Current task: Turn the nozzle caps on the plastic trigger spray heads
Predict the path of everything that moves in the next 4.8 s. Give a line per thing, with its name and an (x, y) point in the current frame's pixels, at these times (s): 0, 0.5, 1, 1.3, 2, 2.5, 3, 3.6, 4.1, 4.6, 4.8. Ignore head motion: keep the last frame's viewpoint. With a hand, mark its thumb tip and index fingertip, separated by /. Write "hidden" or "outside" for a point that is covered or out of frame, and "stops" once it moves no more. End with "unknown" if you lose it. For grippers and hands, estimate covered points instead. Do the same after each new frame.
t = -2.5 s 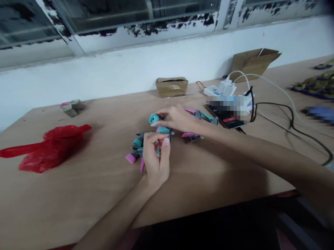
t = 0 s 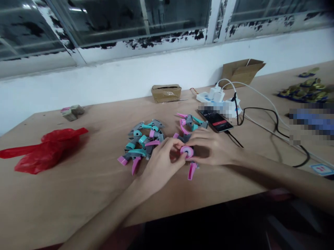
left hand: (186, 156)/(186, 150) (183, 167)/(180, 159) (179, 161)/(180, 159) (176, 157)/(178, 159) (179, 152)/(180, 156) (178, 154)/(176, 156) (180, 157)/(182, 154) (180, 158)/(179, 155) (180, 159)/(179, 158) (183, 158)/(182, 163) (179, 156)/(181, 155)
right hand: (189, 160)/(185, 150) (186, 170)/(183, 163) (189, 159)/(186, 155) (187, 158)/(187, 152) (186, 160)/(182, 146) (187, 162)/(182, 149) (186, 162)/(183, 150) (185, 164)/(181, 151) (186, 162)/(181, 150) (184, 162)/(181, 151) (185, 160)/(182, 148)

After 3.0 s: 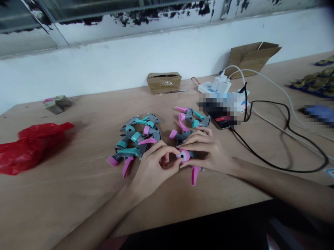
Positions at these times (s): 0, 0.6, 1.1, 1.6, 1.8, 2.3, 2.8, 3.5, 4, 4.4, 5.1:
pink and grey trigger spray head: (190, 160) (190, 162) (188, 161) (189, 162) (189, 158) (190, 161) (187, 151) (148, 110) stops
pink and grey trigger spray head: (182, 135) (182, 135) (182, 135) (182, 135) (182, 135) (182, 135) (182, 135) (182, 135) (181, 136) (179, 137) (179, 150)
left hand: (177, 160)/(179, 157) (176, 161)/(176, 157) (177, 162)/(175, 161) (180, 161)/(179, 166) (176, 158)/(178, 158) (178, 159)/(181, 159) (176, 165)/(179, 165) (181, 167)/(180, 169) (181, 166)/(181, 168) (171, 157)/(172, 158) (178, 157)/(176, 152)
right hand: (184, 166)/(180, 151) (182, 169)/(178, 154) (183, 165)/(178, 153) (182, 165)/(178, 153) (183, 164)/(180, 149) (183, 166)/(179, 150) (181, 155)/(178, 140) (157, 127)/(159, 115) (170, 142)/(174, 134) (174, 148)/(174, 139) (180, 161)/(175, 146)

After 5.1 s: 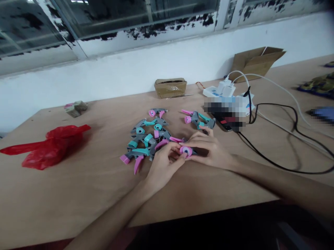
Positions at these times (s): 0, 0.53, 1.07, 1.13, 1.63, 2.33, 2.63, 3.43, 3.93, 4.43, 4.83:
pink and grey trigger spray head: (187, 149) (190, 153) (190, 153) (190, 153) (191, 152) (191, 153) (189, 152) (193, 142) (192, 147) stops
left hand: (186, 155)/(184, 151) (190, 159)/(187, 152) (187, 161)/(187, 153) (187, 162)/(187, 153) (189, 160)/(188, 151) (190, 157)/(189, 151) (190, 159)/(188, 153) (186, 157)/(185, 149) (189, 162)/(193, 151) (187, 160)/(191, 153) (184, 156)/(190, 155)
right hand: (188, 159)/(182, 146) (190, 161)/(190, 157) (191, 162)/(189, 157) (191, 162)/(189, 157) (190, 163)/(185, 153) (190, 164)/(184, 152) (190, 165)/(183, 154) (192, 153)/(189, 142) (193, 158)/(188, 147) (191, 159)/(187, 149) (191, 162)/(188, 151)

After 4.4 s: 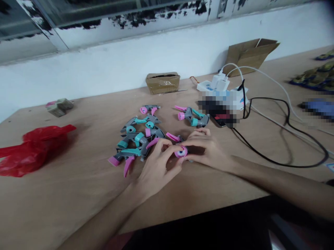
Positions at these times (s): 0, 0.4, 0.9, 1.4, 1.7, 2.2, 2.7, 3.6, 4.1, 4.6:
pink and grey trigger spray head: (182, 148) (184, 150) (183, 153) (183, 147) (183, 148) (184, 150) (186, 150) (185, 145) (153, 123) (141, 119)
left hand: (180, 160)/(184, 153) (176, 156)/(182, 154) (177, 156)/(178, 158) (171, 154)/(173, 154) (177, 158)/(181, 159) (182, 159)/(182, 161) (177, 156)/(178, 156) (177, 154)/(179, 151) (175, 165)/(180, 163) (176, 162)/(180, 161)
right hand: (184, 159)/(180, 148) (184, 162)/(181, 151) (182, 165)/(179, 155) (184, 160)/(181, 146) (183, 163)/(180, 150) (183, 162)/(181, 151) (184, 163)/(181, 150) (182, 156)/(178, 145) (151, 130)/(148, 118) (175, 126)/(174, 119)

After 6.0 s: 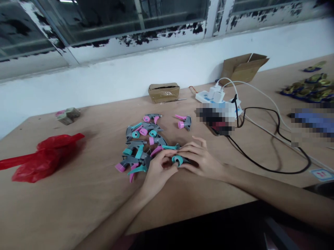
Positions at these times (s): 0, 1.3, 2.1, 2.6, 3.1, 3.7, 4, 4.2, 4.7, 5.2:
left hand: (179, 163)/(179, 154) (180, 165)/(182, 159) (181, 165)/(183, 159) (185, 164)/(182, 157) (182, 166)/(181, 158) (183, 172)/(184, 161) (182, 170)/(184, 161) (182, 170)/(183, 162) (180, 171)/(183, 162) (180, 165)/(179, 159)
right hand: (182, 166)/(176, 157) (182, 169)/(179, 162) (183, 167)/(185, 163) (182, 169)/(181, 160) (181, 169)/(181, 163) (184, 169)/(186, 165) (184, 169)/(185, 165) (183, 169)/(184, 165) (182, 171)/(183, 166) (185, 162)/(182, 152)

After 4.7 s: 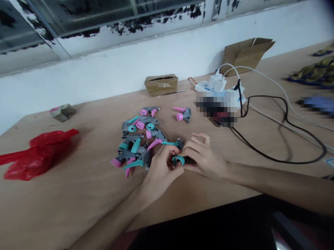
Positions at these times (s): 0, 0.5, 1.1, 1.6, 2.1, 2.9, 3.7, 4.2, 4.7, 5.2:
teal and grey trigger spray head: (180, 156) (181, 146) (182, 147) (182, 143) (185, 146) (185, 142) (186, 141) (185, 144) (184, 146) (184, 147)
left hand: (178, 165)/(180, 156) (177, 159)/(176, 152) (180, 163)/(182, 150) (179, 161)/(180, 147) (178, 158)/(180, 150) (180, 159)/(183, 148) (179, 161)/(185, 145) (179, 159)/(183, 148) (179, 159)/(184, 151) (179, 156)/(182, 153)
right hand: (180, 165)/(181, 159) (183, 155)/(180, 144) (183, 155)/(178, 145) (181, 155)/(179, 144) (181, 155)/(180, 146) (185, 155)/(177, 144) (187, 155)/(178, 141) (186, 158)/(176, 144) (187, 160)/(177, 148) (182, 160)/(175, 149)

